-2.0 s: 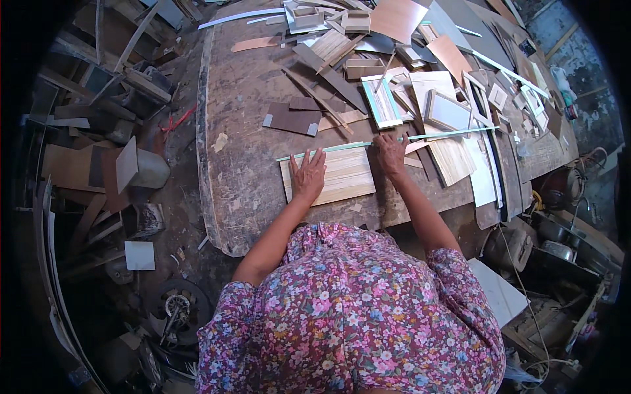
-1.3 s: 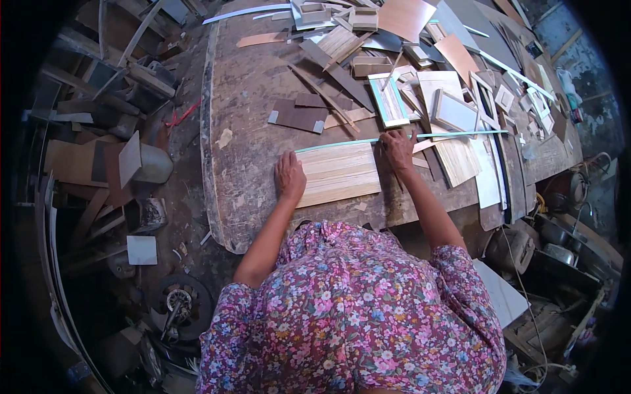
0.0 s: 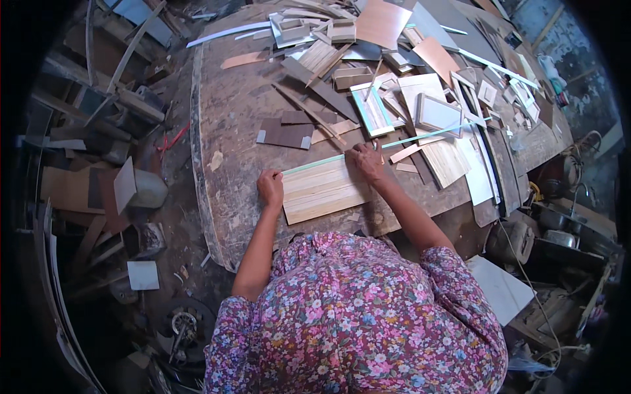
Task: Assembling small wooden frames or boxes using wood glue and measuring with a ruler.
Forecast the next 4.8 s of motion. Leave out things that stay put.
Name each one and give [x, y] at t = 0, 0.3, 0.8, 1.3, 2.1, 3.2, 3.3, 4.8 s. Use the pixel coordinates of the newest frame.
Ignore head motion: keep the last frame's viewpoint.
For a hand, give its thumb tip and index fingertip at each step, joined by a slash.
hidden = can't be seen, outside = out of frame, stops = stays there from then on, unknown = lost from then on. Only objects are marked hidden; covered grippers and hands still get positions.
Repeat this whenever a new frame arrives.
large rectangular wood-grain board: [325, 188] [324, 188] [319, 163] [311, 164] stops
long thin green strip: [387, 146] [400, 155] [410, 154] [421, 146] hidden hidden hidden [461, 148]
small square wood-grain panel: [318, 58] [318, 58] [318, 58] [318, 58] [320, 57] [338, 60] [340, 82] [335, 163]
left hand: [280, 175]/[278, 171] [336, 216]/[328, 178] [340, 167]/[328, 143] [384, 158]/[381, 155] [326, 73]/[320, 68] [329, 68]/[324, 66] [334, 96]/[320, 88] [374, 165]/[369, 159]
right hand: [353, 156]/[347, 152] [363, 159]/[359, 155] [371, 150]/[368, 144] [397, 153]/[393, 148] [340, 63]/[341, 58] [363, 67]/[363, 60] [369, 98]/[371, 72] [372, 160]/[378, 151]

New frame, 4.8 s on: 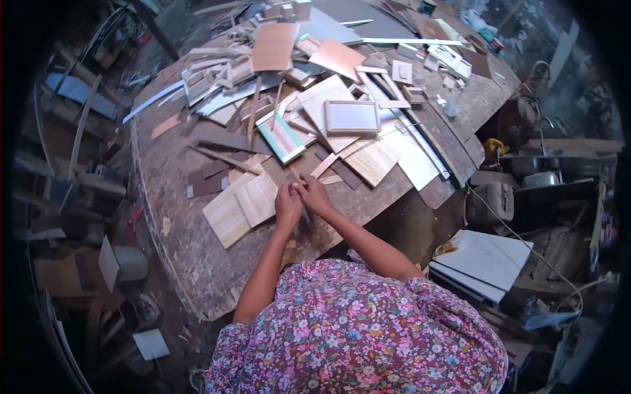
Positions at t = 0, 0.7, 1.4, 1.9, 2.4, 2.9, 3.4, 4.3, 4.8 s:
wooden frame with white backing: [352, 117] [352, 117] [379, 89] [361, 105] [366, 111] stops
large pale plywood sheet: [327, 105] [327, 105] [363, 86] [333, 104] stops
copper-brown laminate sheet: [274, 46] [274, 46] [274, 46] [274, 46] [274, 46] [272, 49] [288, 52] [287, 59] [287, 59]
left hand: [297, 189]/[292, 184] [330, 145]/[315, 149] [367, 113]/[360, 111] [315, 132]/[320, 133] [290, 110]/[292, 110] [275, 87]/[276, 87] [287, 90]/[281, 91] [406, 113]/[398, 107] [441, 88]/[433, 85]
right hand: [292, 184]/[299, 173] [347, 138]/[348, 136] [379, 111]/[382, 110] [340, 127]/[347, 118] [291, 88]/[296, 83] [268, 68]/[273, 73] [306, 62]/[309, 69] [405, 111]/[405, 107] [438, 92]/[435, 86]

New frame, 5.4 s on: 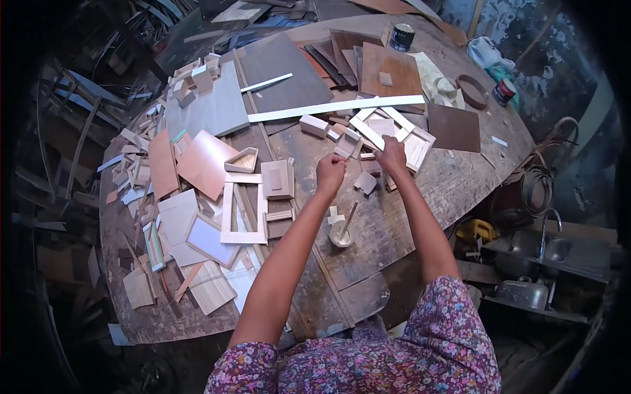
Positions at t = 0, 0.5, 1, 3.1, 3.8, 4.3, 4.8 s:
white open wooden frame: [382, 125] [381, 129] [353, 141] [360, 162] stops
brown sanding block: hidden hidden [358, 147] [267, 188] [179, 308] [169, 278] [160, 281]
left hand: [343, 163]/[345, 161] [355, 161]/[356, 161] [342, 145]/[339, 142] [270, 208]/[268, 200] [185, 316]/[182, 308] [164, 301]/[159, 297] [159, 292]/[148, 293]
right hand: [375, 153]/[383, 138] [382, 147]/[381, 143] [357, 174]/[357, 161] [273, 204]/[272, 185] [179, 311]/[187, 311] [170, 283]/[175, 279] [162, 287]/[166, 282]

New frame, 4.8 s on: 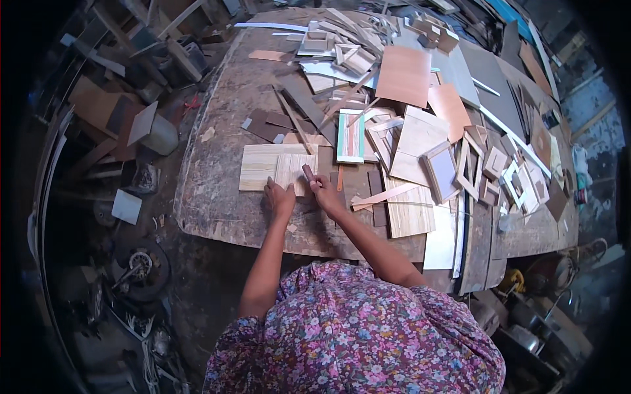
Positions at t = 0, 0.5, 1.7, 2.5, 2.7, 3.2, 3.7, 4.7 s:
small square wood-grain panel: [294, 173] [297, 170] [288, 168] [287, 169] [292, 163] [286, 167] [251, 171] [173, 272]
brown sanding block: [309, 174] [322, 173] [297, 167] [305, 151] [286, 174] [307, 143] [244, 186] [181, 268]
left hand: [292, 185]/[266, 180] [294, 179]/[285, 162] [287, 181]/[263, 157] [288, 179]/[256, 158] [284, 182]/[254, 161] [285, 178]/[253, 158] [250, 190]/[223, 177] [191, 270]/[168, 267]
right hand: [311, 182]/[313, 179] [321, 181]/[321, 180] [305, 180]/[291, 162] [312, 162]/[301, 149] [298, 184]/[281, 172] [311, 155]/[302, 141] [255, 199]/[243, 185] [199, 271]/[181, 266]

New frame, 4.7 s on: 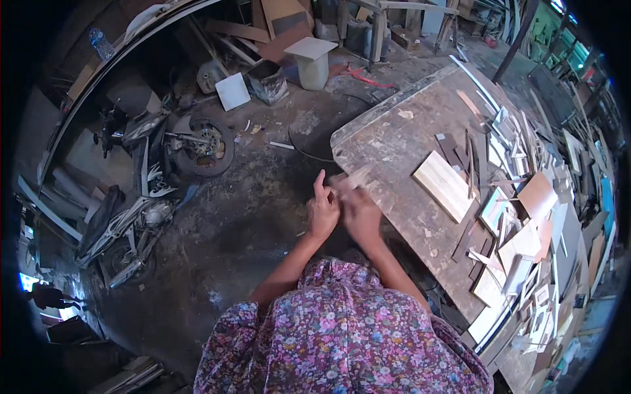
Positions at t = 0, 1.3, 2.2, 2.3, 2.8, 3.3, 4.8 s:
small square wood-grain panel: [353, 181] [332, 191] [321, 180] [318, 188] stops
brown sanding block: [339, 184] [345, 172] [309, 187] [326, 175] [313, 181] [312, 183] [310, 186]
left hand: [338, 193]/[321, 171] [325, 199]/[308, 186] [312, 196]/[293, 181] [311, 197]/[295, 182] [309, 200]/[293, 186] [311, 197]/[295, 184] [307, 198]/[291, 188]
right hand: [350, 201]/[345, 183] [353, 182]/[342, 167] [319, 195]/[311, 182] [332, 181]/[321, 169] [321, 187]/[311, 175] [318, 190]/[308, 176] [315, 199]/[309, 185]

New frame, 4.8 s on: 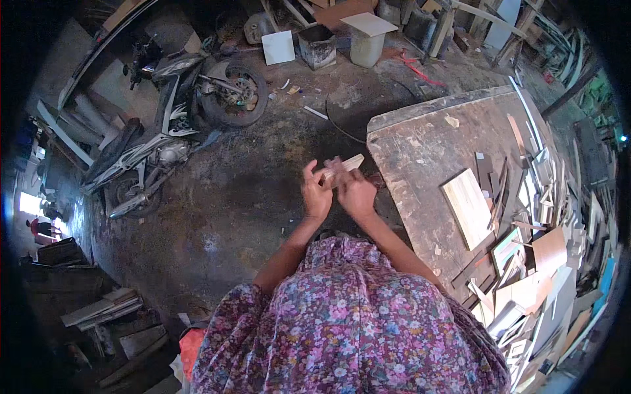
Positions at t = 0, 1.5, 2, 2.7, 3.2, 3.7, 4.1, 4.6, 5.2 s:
small square wood-grain panel: [344, 169] [334, 176] [343, 183] [335, 174] [340, 176] [337, 168] [341, 168] [337, 174] [336, 172]
brown sanding block: [335, 167] [348, 159] [360, 151] [355, 160] [354, 153] [332, 175] [327, 180] [347, 164] [345, 164]
left hand: [329, 178]/[314, 163] [323, 179]/[310, 165] [334, 188]/[326, 176] [328, 185]/[325, 179] [333, 187]/[318, 162] [328, 181]/[311, 161] [333, 180]/[313, 158] stops
right hand: [336, 182]/[335, 166] [349, 170]/[343, 154] [365, 156]/[362, 145] [360, 168]/[356, 152] [360, 161]/[353, 145] [343, 183]/[338, 172] [337, 188]/[335, 182] [350, 173]/[348, 164] [349, 172]/[346, 160]

